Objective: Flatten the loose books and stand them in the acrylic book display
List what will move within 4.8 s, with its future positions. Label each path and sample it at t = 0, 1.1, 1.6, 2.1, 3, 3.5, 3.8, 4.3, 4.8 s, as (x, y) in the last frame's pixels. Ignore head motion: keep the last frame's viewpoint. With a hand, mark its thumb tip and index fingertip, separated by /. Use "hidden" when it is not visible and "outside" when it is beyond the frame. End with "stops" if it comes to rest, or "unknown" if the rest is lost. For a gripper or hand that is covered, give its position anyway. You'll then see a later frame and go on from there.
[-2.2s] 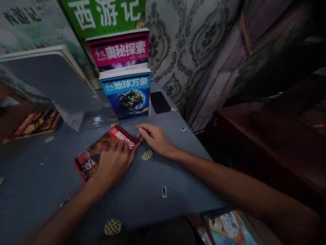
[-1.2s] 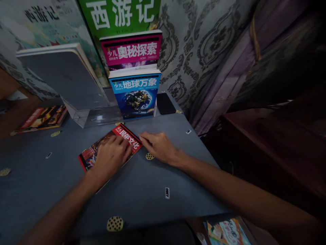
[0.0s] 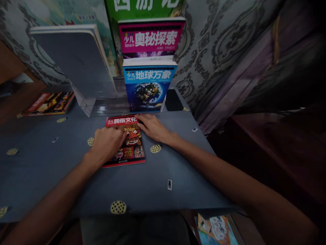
left hand: (126, 131)/(120, 134) (139, 162)/(139, 146) (138, 160)/(139, 150) (138, 160)/(137, 152) (135, 134)/(140, 126) (134, 131)/(138, 123) (124, 131)/(120, 124) (112, 124)/(108, 116) (108, 119)/(110, 117)
right hand: (137, 124)/(133, 118) (150, 161)/(138, 154) (152, 156)/(141, 145) (153, 154)/(143, 143) (151, 165)/(142, 165) (149, 165)/(140, 165) (144, 159)/(137, 159) (135, 140)/(131, 133) (138, 141)/(131, 128)

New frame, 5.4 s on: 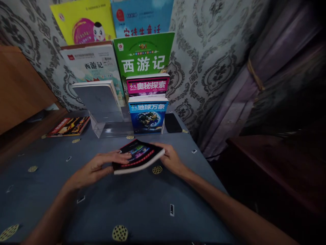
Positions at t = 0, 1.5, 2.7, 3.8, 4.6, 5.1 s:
red folk culture book with lion mask cover: (138, 156) (129, 173) (101, 129) (103, 134) (102, 135) (81, 100)
left hand: (115, 168)/(128, 165) (118, 193)/(128, 187) (80, 124)/(94, 123) (101, 141)/(97, 130) (87, 135)/(96, 133) unknown
right hand: (153, 150)/(146, 153) (144, 209)/(136, 176) (116, 137)/(113, 134) (119, 144)/(115, 141) (119, 143)/(113, 140) (107, 108)/(101, 103)

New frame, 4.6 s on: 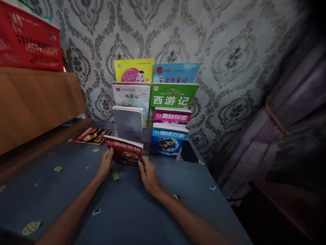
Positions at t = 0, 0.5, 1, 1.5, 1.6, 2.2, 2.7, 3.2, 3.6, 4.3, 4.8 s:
red folk culture book with lion mask cover: (125, 151) (120, 122) (124, 114) (127, 114) (127, 114) (131, 113) (131, 116) (133, 118) (131, 119) (130, 122) (129, 122)
right hand: (140, 162)/(135, 158) (139, 131)/(135, 126) (141, 124)/(137, 120) (142, 126)/(138, 121) (141, 126)/(139, 120) (141, 127)/(141, 119) (140, 130)/(140, 123) (139, 131)/(140, 124) (138, 132)/(140, 124) (138, 131)/(145, 116) (140, 132)/(141, 124)

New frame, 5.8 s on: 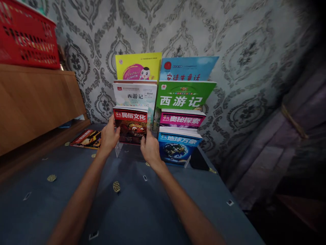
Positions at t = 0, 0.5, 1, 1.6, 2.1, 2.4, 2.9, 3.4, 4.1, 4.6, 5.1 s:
red landmarks book with golden Great Wall cover: (88, 138) (88, 138) (88, 138) (88, 138) (88, 138) (88, 138) (91, 138) (90, 140) (90, 171) (111, 194) (115, 196)
left hand: (118, 127)/(116, 113) (120, 129)/(115, 112) (118, 128)/(116, 113) (117, 127)/(115, 113) (111, 124)/(109, 111) (101, 131)/(100, 125) (102, 145)/(99, 141) (95, 151)/(95, 145) (81, 192)/(90, 181) (127, 230)/(133, 211) (102, 193)/(104, 180)
right hand: (144, 137)/(145, 128) (144, 137)/(145, 129) (144, 136)/(143, 129) (142, 135)/(144, 125) (162, 123)/(161, 108) (200, 127)/(193, 142) (111, 190)/(110, 186) (119, 212)/(113, 209) (123, 208)/(115, 198) (130, 200)/(122, 193) (132, 197)/(129, 187)

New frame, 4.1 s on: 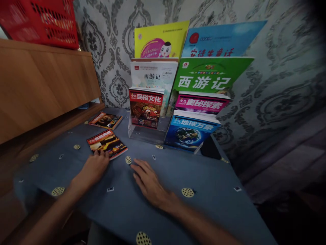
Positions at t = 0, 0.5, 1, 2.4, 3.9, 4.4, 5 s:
red landmarks book with golden Great Wall cover: (107, 145) (125, 164) (129, 167) (152, 180) (161, 180) stops
left hand: (101, 159)/(107, 153) (137, 191)/(143, 180) (117, 163)/(118, 154) (150, 165)/(150, 156) (150, 164)/(155, 158) (169, 170)/(177, 167) (170, 206)/(182, 216)
right hand: (135, 175)/(129, 167) (141, 170)/(134, 164) (143, 170)/(140, 162) (177, 222)/(168, 203) (169, 163)/(160, 157) (174, 160)/(169, 154) (174, 160)/(169, 154)

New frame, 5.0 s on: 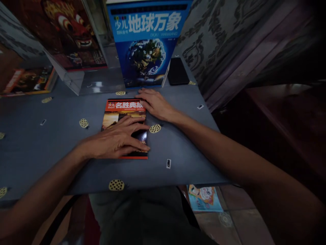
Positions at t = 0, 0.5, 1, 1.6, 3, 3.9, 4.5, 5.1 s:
red landmarks book with golden Great Wall cover: (124, 128) (125, 124) (124, 120) (123, 120) (116, 130) (116, 130) (112, 124) (110, 123)
left hand: (137, 148)/(149, 152) (139, 154)/(150, 154) (136, 138)/(147, 134) (112, 110)/(121, 109) (110, 111)/(118, 105) (109, 112)/(118, 104) (133, 139)/(129, 123) (129, 131)/(127, 129)
right hand: (139, 102)/(133, 98) (141, 100)/(134, 96) (140, 101)/(136, 97) (108, 162)/(97, 151) (141, 111)/(136, 112) (140, 111)/(135, 114) (138, 131)/(133, 120) (141, 115)/(132, 113)

